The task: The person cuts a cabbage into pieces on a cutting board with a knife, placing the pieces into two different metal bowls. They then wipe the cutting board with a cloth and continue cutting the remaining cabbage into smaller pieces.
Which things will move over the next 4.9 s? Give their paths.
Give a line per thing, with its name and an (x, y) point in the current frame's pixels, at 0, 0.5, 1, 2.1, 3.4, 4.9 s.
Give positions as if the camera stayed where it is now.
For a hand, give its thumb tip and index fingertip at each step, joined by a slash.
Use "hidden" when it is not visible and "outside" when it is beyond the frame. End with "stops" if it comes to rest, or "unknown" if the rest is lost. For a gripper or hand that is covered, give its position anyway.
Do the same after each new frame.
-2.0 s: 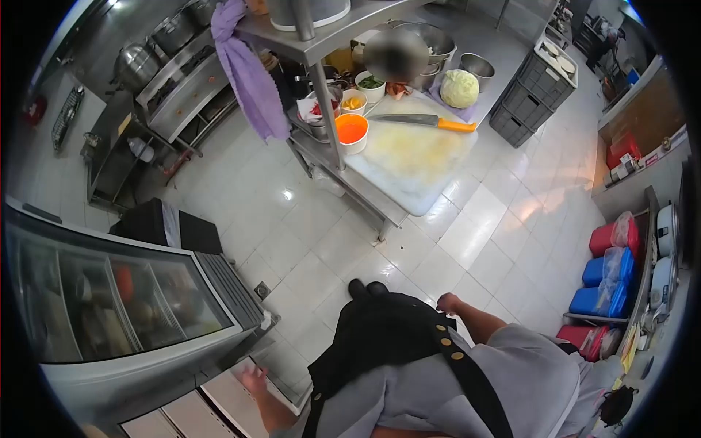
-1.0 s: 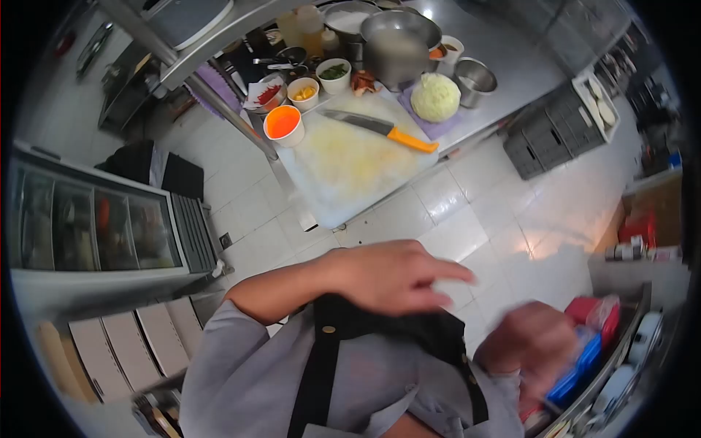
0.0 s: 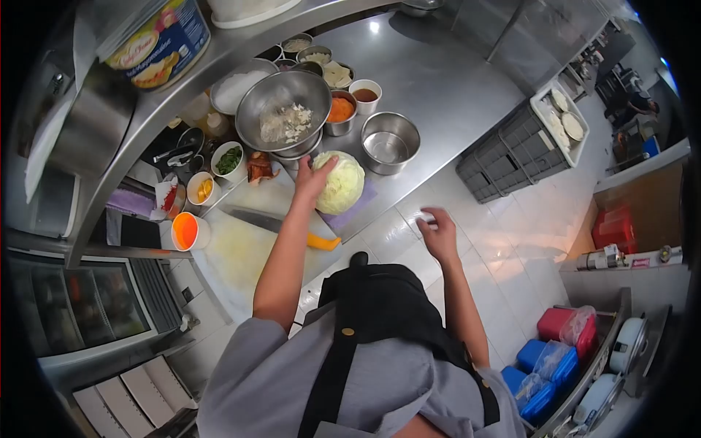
pale green cabbage: (337, 182) (368, 191) (359, 201) (249, 277) (273, 288) (251, 259)
orange-handled knife: (278, 226) (278, 226) (278, 226) (278, 226) (282, 227) (302, 219)
small straight-sided metal bowl: (390, 141) (389, 138) (360, 142) (335, 172) stops
left hand: (338, 161)/(310, 158) (388, 207)/(351, 176) (387, 212)/(330, 198) (245, 279)/(217, 279) (279, 296)/(248, 287) unknown
right hand: (419, 220)/(424, 209) (409, 146)/(407, 144) (379, 165)/(372, 167) (270, 263)/(261, 243) (302, 262)/(296, 252) (334, 245)/(347, 238)

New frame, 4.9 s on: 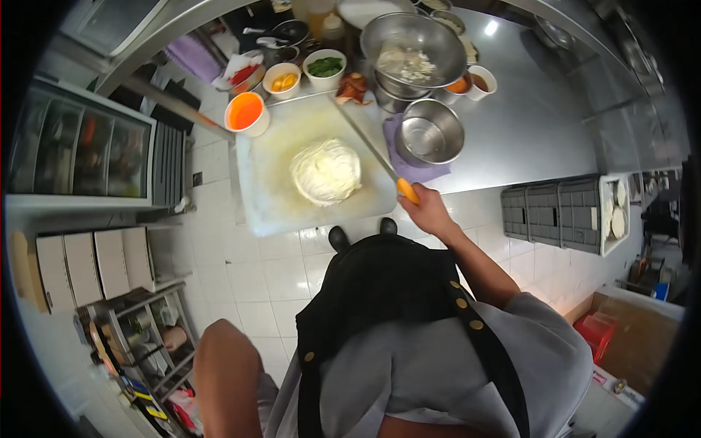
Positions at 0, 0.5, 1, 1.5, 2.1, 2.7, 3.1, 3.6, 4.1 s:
pale green cabbage: (326, 172) (326, 172) (326, 172) (326, 172) (320, 176) (319, 173) (318, 170) (322, 167) (304, 190)
orange-handled knife: (379, 158) (377, 165) (360, 171) (362, 184) (343, 184) (338, 177) (343, 181) (341, 170) (324, 193)
right hand: (400, 198)/(413, 199) (399, 210)/(410, 210) (395, 220)/(396, 201) (412, 214)/(400, 184) (372, 232)/(376, 207) (365, 227)/(372, 210) (366, 225)/(375, 213) (375, 182)/(382, 173) (358, 194)/(362, 184)

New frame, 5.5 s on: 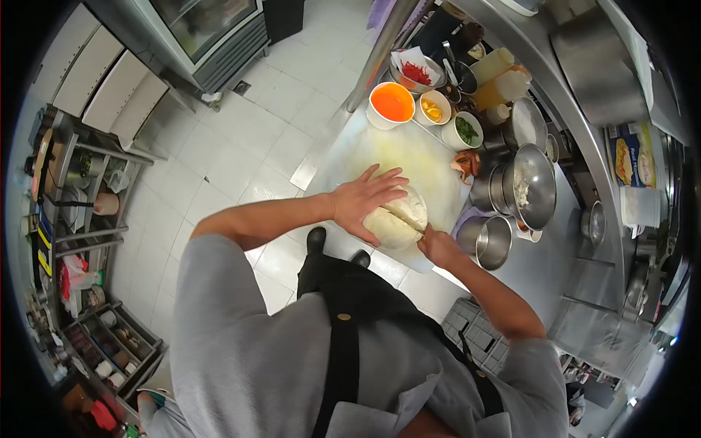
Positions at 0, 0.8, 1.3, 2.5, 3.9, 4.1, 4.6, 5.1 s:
pale green cabbage: (395, 217) (395, 217) (409, 214) (430, 162) stops
orange-handled knife: (405, 221) (410, 233) (452, 252) (445, 233) (397, 217) (389, 217) (384, 215) (381, 211)
left hand: (373, 245)/(406, 196) (370, 245)/(397, 191) (401, 234)/(414, 176) (379, 234)/(389, 194) (352, 172)/(358, 165) (363, 156)/(379, 149) (363, 153)/(379, 149) (359, 157)/(373, 151)
right hand: (418, 241)/(426, 230) (448, 256)/(445, 246) (445, 289)/(452, 277) (412, 245)/(414, 244) (422, 269)/(432, 258) (410, 255)/(421, 245) (407, 254)/(418, 246) (408, 249)/(419, 243)

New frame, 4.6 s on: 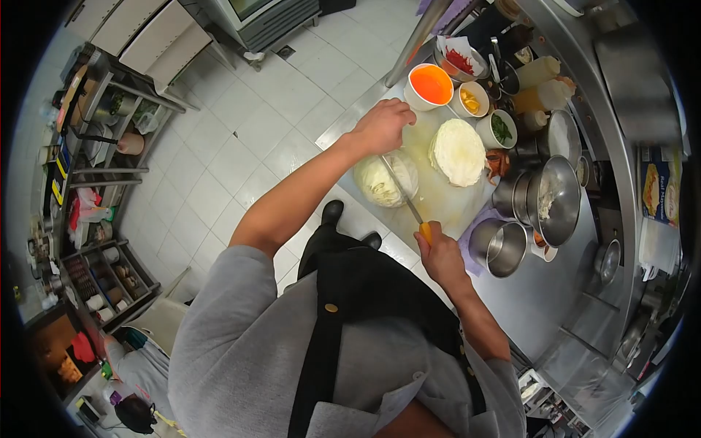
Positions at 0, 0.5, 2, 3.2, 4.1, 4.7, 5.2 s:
orange-handled knife: (403, 193) (400, 187) (422, 196) (405, 189) (396, 229) (406, 229) (435, 235)
cabbage quarter wedge: hidden hidden (380, 181) (370, 198) (465, 211) stops
cabbage quarter wedge: hidden hidden (431, 179) (431, 179) (431, 179) (434, 180) (383, 167)
left hand: (393, 125)/(409, 124) (389, 129)/(403, 126) (375, 189)/(361, 157) (376, 210)/(364, 179) (416, 187)/(435, 155) (421, 186)/(441, 168) (382, 160)/(380, 165)
right hand: (417, 236)/(430, 231) (419, 231)/(432, 227) (425, 248)/(436, 242) (415, 238)/(424, 230) (404, 274)/(413, 264) (411, 274)/(421, 267) (427, 286)/(439, 281)

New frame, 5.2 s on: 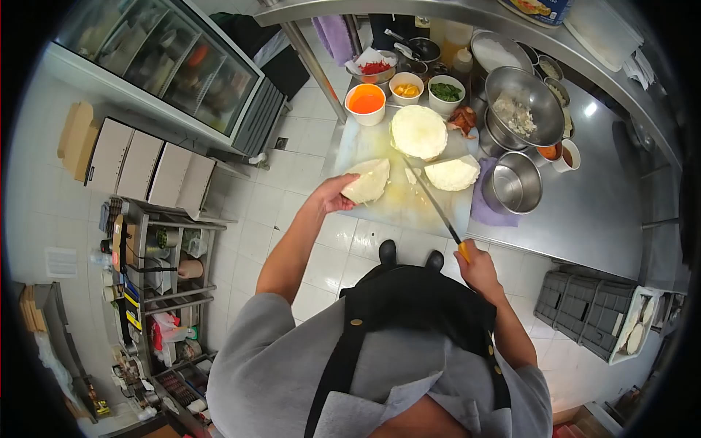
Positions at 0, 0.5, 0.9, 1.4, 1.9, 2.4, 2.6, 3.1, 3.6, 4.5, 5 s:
orange-handled knife: (438, 209) (397, 202) (385, 182) (404, 186) (408, 221) (439, 218) (450, 218) (438, 209) (404, 178) (434, 210) (404, 255)
large metal mixing bowl with scraps: (525, 106) (525, 106) (525, 106) (525, 106) (525, 106) (525, 108) (525, 106) (375, 186) (359, 251) (358, 241) (349, 249)
cabbage quarter wedge: (367, 182) (371, 190) (371, 191) (352, 209) (476, 138) (466, 147) stops
left hand: (358, 176)/(362, 182) (361, 182)/(368, 189) (362, 176)/(369, 186) (340, 204)/(349, 198) (463, 150)/(485, 142) (494, 109)/(488, 112) (496, 103)/(494, 106) (317, 202)/(316, 202) (343, 274)/(338, 281) (346, 262)/(341, 268) (334, 264)/(328, 270)
right hand: (455, 256)/(464, 247) (440, 244)/(439, 230) (425, 214)/(424, 203) (426, 221)/(432, 212) (425, 252)/(430, 240) (451, 253)/(456, 243) (458, 249)/(464, 240) (446, 229)/(450, 218) (440, 205)/(437, 194) (442, 262)/(446, 243) (427, 290)/(425, 273)

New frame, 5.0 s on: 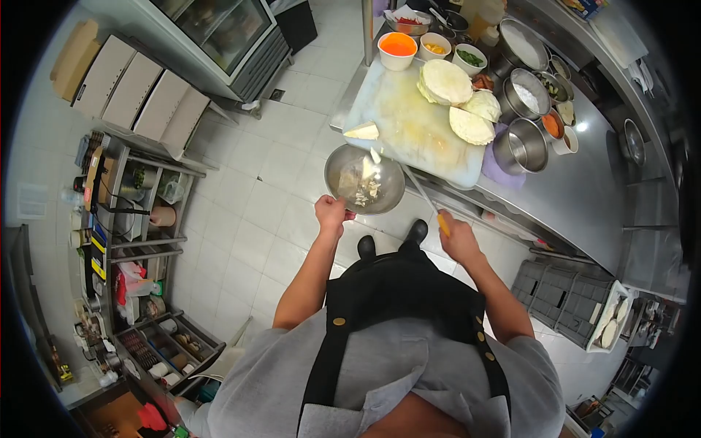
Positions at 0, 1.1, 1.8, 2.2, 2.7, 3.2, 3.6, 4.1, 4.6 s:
pale green cabbage: (445, 83) (445, 83) (445, 83) (445, 83) (445, 83) (445, 83) (445, 83) (438, 89) (400, 114)
orange-handled knife: (422, 192) (448, 159) (423, 191) (448, 142) (588, 141) (603, 130) (608, 217) (495, 201) (478, 176)
large metal mixing bowl with scraps: (365, 178) (375, 190) (382, 192) (372, 201) (538, 82) stops
left hand: (343, 196)/(336, 202) (350, 209)/(342, 214) (357, 208)/(351, 210) (348, 220)/(346, 218) (521, 82)/(517, 80) (564, 97)/(572, 90) (534, 67)/(546, 47) (443, 83)/(464, 78) (386, 146)/(394, 116)
right hand: (441, 230)/(441, 213) (463, 205)/(463, 185) (463, 214)/(453, 194) (481, 191)/(475, 170) (584, 182)/(597, 166) (614, 176)/(617, 168) (599, 268)/(604, 266) (519, 253)/(520, 245) (505, 225)/(507, 220)

